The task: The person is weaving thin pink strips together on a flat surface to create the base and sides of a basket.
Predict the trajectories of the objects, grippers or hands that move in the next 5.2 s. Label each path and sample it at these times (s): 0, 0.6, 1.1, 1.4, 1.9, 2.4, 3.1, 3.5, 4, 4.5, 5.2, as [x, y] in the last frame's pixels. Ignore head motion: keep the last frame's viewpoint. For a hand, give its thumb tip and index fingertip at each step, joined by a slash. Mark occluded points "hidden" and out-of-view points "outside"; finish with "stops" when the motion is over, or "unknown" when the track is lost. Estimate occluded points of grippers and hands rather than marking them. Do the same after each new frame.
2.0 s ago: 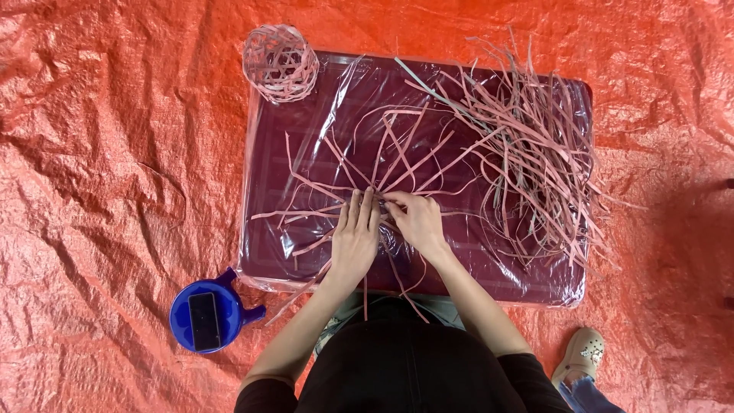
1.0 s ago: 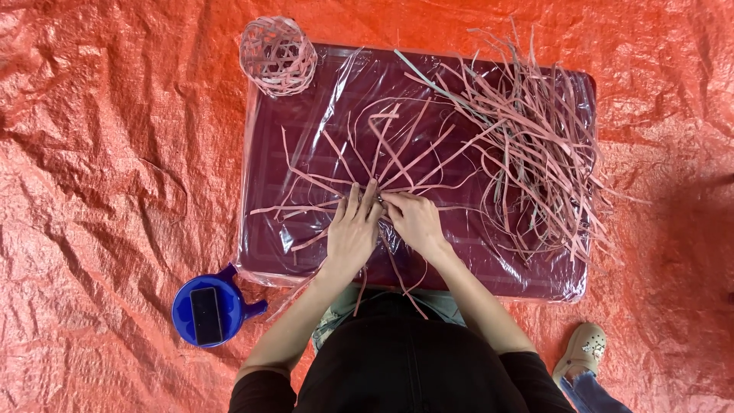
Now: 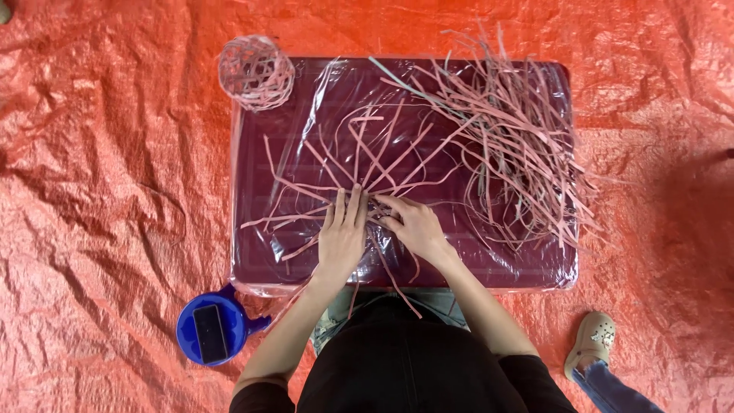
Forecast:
single long pink strip: hidden hidden [540, 134] [600, 105] [591, 105] [559, 157] [603, 155] [568, 138] [556, 131] [578, 131] [643, 140]
right hand: [381, 219]/[371, 197] [538, 147]/[536, 140] [528, 139]/[537, 132] [588, 119]/[602, 106] [587, 117]/[593, 107] [557, 162]/[562, 161] [604, 159]/[604, 154] [572, 151]/[567, 140] [558, 141]/[554, 130] [584, 131]/[576, 128] [651, 143]/[648, 139]

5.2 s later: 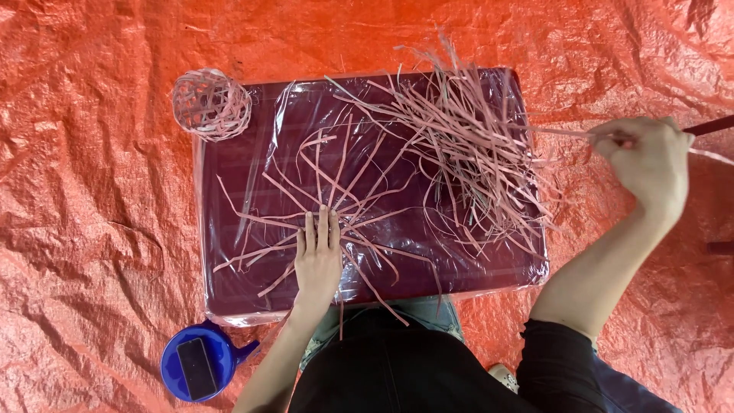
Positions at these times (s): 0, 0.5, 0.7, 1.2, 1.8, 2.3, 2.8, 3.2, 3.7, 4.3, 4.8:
single long pink strip: [588, 135] [619, 99] [576, 129] [301, 183] [361, 159] [377, 132] [377, 133] [379, 121] [351, 155] [341, 205] [342, 212]
right hand: [595, 138]/[592, 134] [675, 146]/[668, 132] [582, 164]/[584, 162] [325, 200]/[326, 201] [366, 173]/[365, 176] [376, 140]/[375, 143] [378, 143]/[374, 140] [377, 136]/[372, 132] [358, 168]/[352, 163] [360, 220]/[355, 219] [359, 227]/[356, 227]

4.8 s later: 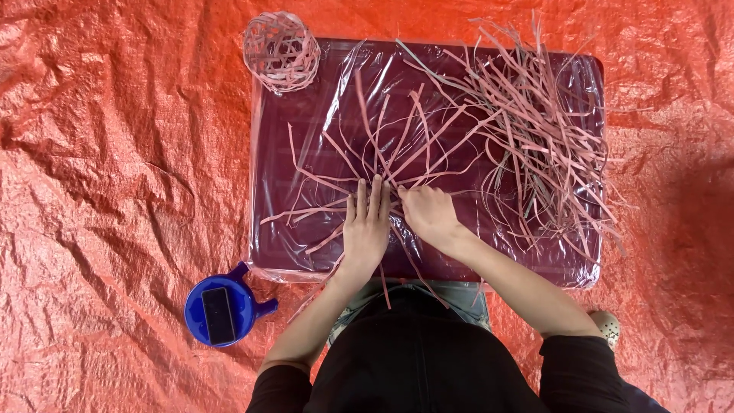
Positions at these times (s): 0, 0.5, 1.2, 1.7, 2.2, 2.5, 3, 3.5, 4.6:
right hand: [408, 201]/[403, 201] [396, 203]/[389, 196] [399, 215]/[396, 204] [403, 200]/[396, 195] [401, 180]/[395, 179] [407, 180]/[396, 168] [398, 202]/[403, 192] [397, 212]/[402, 194] [402, 214]/[402, 206]

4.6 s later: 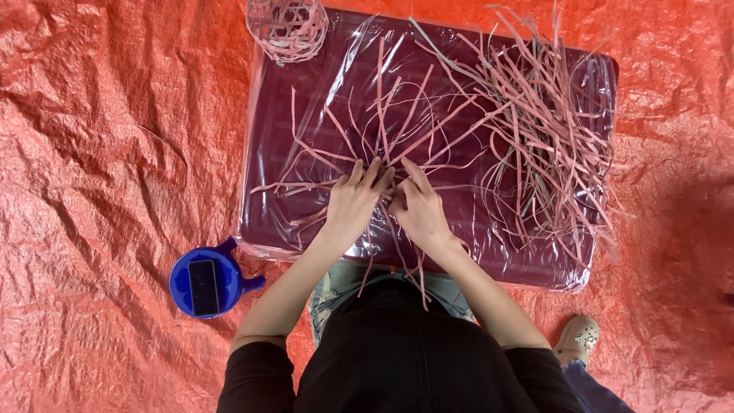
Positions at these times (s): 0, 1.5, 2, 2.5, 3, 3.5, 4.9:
woven pink strip basket base: [382, 180] [379, 181] [379, 180] [373, 189] [372, 188] [368, 186] [358, 186]
left hand: [370, 186]/[390, 171] [373, 190]/[391, 172] [376, 192]/[390, 171] [374, 200]/[383, 175] [376, 201]/[384, 175] [375, 201]/[383, 174] [357, 202]/[360, 174]
right hand: [398, 202]/[399, 193] [404, 184]/[414, 176] [454, 154]/[481, 135] [468, 157]/[472, 134] [417, 106]/[413, 81] [406, 100]/[382, 80] [557, 157]/[558, 149]

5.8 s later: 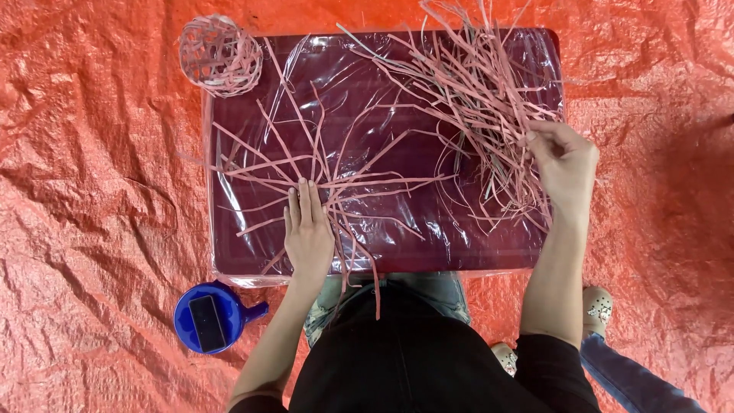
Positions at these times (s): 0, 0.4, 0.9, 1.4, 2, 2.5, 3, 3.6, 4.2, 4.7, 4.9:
right hand: [528, 135]/[528, 124] [525, 125]/[528, 112] [493, 143]/[497, 137] [514, 114]/[516, 112] [506, 120]/[512, 111] [506, 153]/[518, 148] [477, 160]/[488, 170] [593, 273]/[592, 271] [526, 154]/[538, 146] [498, 182]/[500, 186] [501, 190]/[505, 197]

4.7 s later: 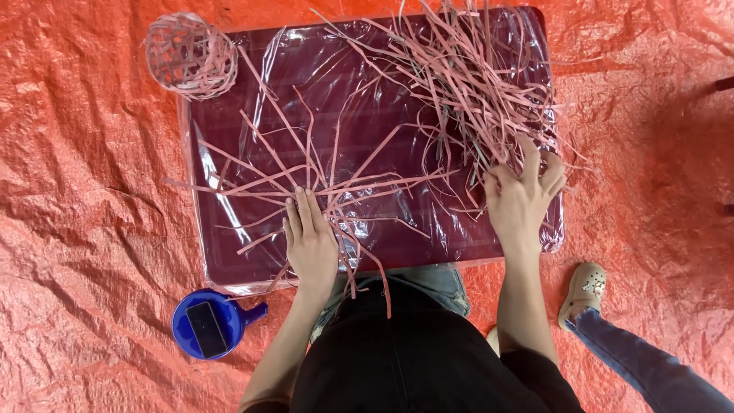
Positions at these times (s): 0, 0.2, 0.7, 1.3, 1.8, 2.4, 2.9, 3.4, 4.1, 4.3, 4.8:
right hand: [492, 172]/[494, 176] [495, 180]/[500, 187] [493, 185]/[497, 187] [499, 162]/[499, 160] [493, 180]/[497, 179] [437, 129]/[497, 50] [448, 145]/[472, 65] [479, 112]/[500, 100] [458, 143]/[485, 79] [479, 132]/[502, 78] [487, 138]/[484, 118]

